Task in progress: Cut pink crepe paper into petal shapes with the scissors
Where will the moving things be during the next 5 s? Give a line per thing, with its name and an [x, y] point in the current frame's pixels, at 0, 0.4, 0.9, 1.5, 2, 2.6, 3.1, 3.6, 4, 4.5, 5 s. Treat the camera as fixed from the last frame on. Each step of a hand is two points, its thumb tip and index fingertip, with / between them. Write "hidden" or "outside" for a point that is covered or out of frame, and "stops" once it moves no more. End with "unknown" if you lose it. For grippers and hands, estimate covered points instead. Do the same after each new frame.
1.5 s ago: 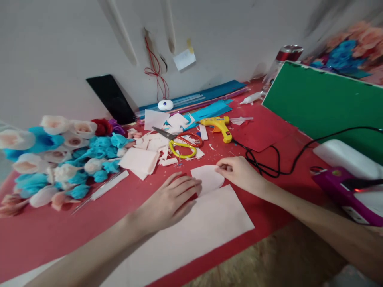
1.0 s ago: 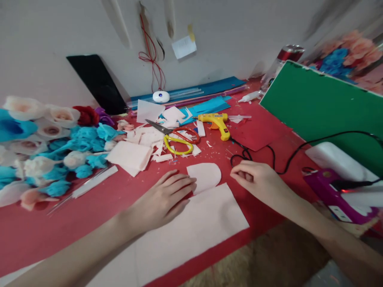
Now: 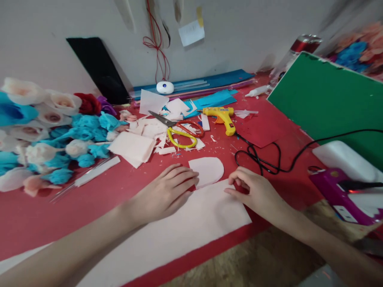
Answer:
long pink crepe paper strip: [135, 243] [135, 243] [133, 242] [134, 245] [129, 249] [127, 249] [129, 248] [129, 252] [127, 252] [125, 253] [121, 254]
left hand: [189, 191]/[200, 181] [189, 193]/[199, 182] [189, 193]/[199, 181] [186, 191]/[200, 182] [180, 191]/[198, 182] [184, 190]/[198, 181] [183, 190]/[198, 181] [172, 193]/[198, 181] [170, 195]/[199, 181] [179, 188]/[200, 181] [188, 197]/[200, 180]
right hand: [228, 187]/[232, 187] [230, 181]/[232, 185] [234, 177]/[229, 182] [251, 178]/[222, 186] [224, 259]/[212, 196] [252, 221]/[249, 185] [237, 253]/[226, 202] outside/[184, 231] outside/[181, 240] outside/[172, 248] outside/[172, 247]

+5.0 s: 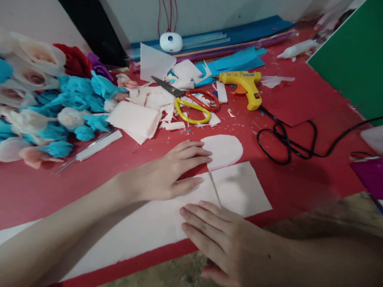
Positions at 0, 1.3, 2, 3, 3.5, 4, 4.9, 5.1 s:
long pink crepe paper strip: [132, 226] [125, 228] [126, 229] [124, 228] stops
left hand: [201, 180]/[214, 162] [194, 180]/[213, 161] [197, 187]/[213, 162] stops
right hand: [204, 273]/[183, 228] [205, 273]/[183, 232] [203, 277]/[183, 231] [236, 220]/[217, 206] [224, 191]/[222, 194] [218, 197]/[217, 194] [225, 239]/[217, 197] [228, 207]/[220, 206]

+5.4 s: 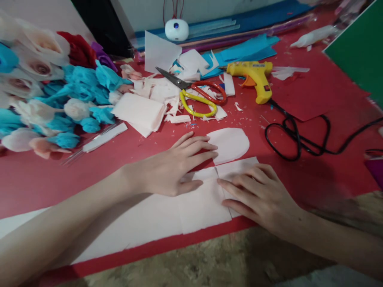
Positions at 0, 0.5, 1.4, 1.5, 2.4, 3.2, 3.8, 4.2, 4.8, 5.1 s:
petal-shaped pink paper cutout: [229, 144] [229, 144] [225, 144] [226, 144] [203, 134] [132, 159] [100, 181] stops
long pink crepe paper strip: [129, 218] [129, 217] [124, 211] [124, 211] [124, 211] [124, 211] [124, 211] [116, 209] stops
left hand: [202, 182]/[218, 157] [202, 182]/[219, 157] [202, 184]/[223, 154] [205, 184]/[224, 153] [165, 162]/[189, 144] [91, 210]/[89, 207] [73, 202]/[78, 194] [148, 224]/[179, 214] [156, 212]/[188, 207] [158, 213]/[188, 207]
right hand: [224, 198]/[219, 183] [225, 198]/[217, 172] [241, 152]/[230, 150] [240, 152]/[230, 150] [238, 129]/[215, 117] [133, 149]/[116, 158] [118, 150]/[103, 154] [235, 182]/[213, 174] [235, 196]/[213, 191] [234, 197]/[210, 193]

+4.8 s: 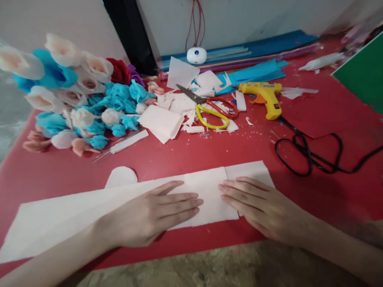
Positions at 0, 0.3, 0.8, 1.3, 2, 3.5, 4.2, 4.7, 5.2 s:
left hand: [170, 214]/[199, 213] [172, 215]/[199, 213] [173, 217]/[197, 213] [168, 212]/[198, 206] [164, 212]/[198, 206] [205, 205]/[218, 199] [206, 205]/[219, 198] [206, 207]/[220, 198] [208, 201]/[230, 188]
right hand: [246, 206]/[224, 199] [245, 207]/[220, 201] [245, 207]/[222, 201] [244, 207]/[220, 202] [253, 205]/[232, 195] [256, 210]/[239, 207] [260, 232]/[252, 238] [255, 218]/[238, 217] [256, 220]/[237, 216]

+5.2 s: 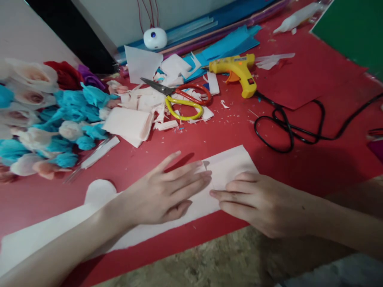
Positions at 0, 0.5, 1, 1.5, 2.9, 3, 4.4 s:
long pink crepe paper strip: [117, 220] [115, 223] [115, 221] [116, 221] [116, 221] [115, 221] [110, 229]
left hand: [190, 198]/[210, 180] [192, 197]/[213, 181] [194, 184]/[207, 163] [199, 202]/[213, 181] [199, 223]/[225, 207] [199, 230]/[227, 209] [206, 191]/[209, 180]
right hand: [238, 208]/[221, 207] [237, 206]/[222, 208] [236, 205]/[222, 207] [234, 206]/[222, 208] [242, 180]/[231, 188] [243, 180]/[231, 187] [236, 175]/[223, 175]

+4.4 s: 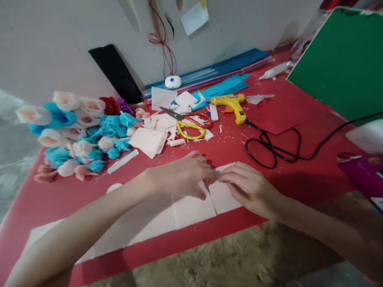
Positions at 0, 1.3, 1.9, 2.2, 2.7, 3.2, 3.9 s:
long pink crepe paper strip: [132, 218] [112, 211] [116, 203] [120, 202] [122, 203] [123, 202] [123, 198]
left hand: [206, 197]/[209, 187] [185, 133]/[185, 137] [197, 139]/[200, 140] [198, 140]/[199, 141] [196, 138]/[196, 140] [199, 140]/[198, 143] [197, 142]/[196, 141]
right hand: [229, 184]/[219, 184] [210, 152]/[211, 162] [204, 146]/[204, 153] [205, 143]/[206, 147] [208, 146]/[211, 148] [204, 147]/[208, 150] [200, 145]/[208, 150]

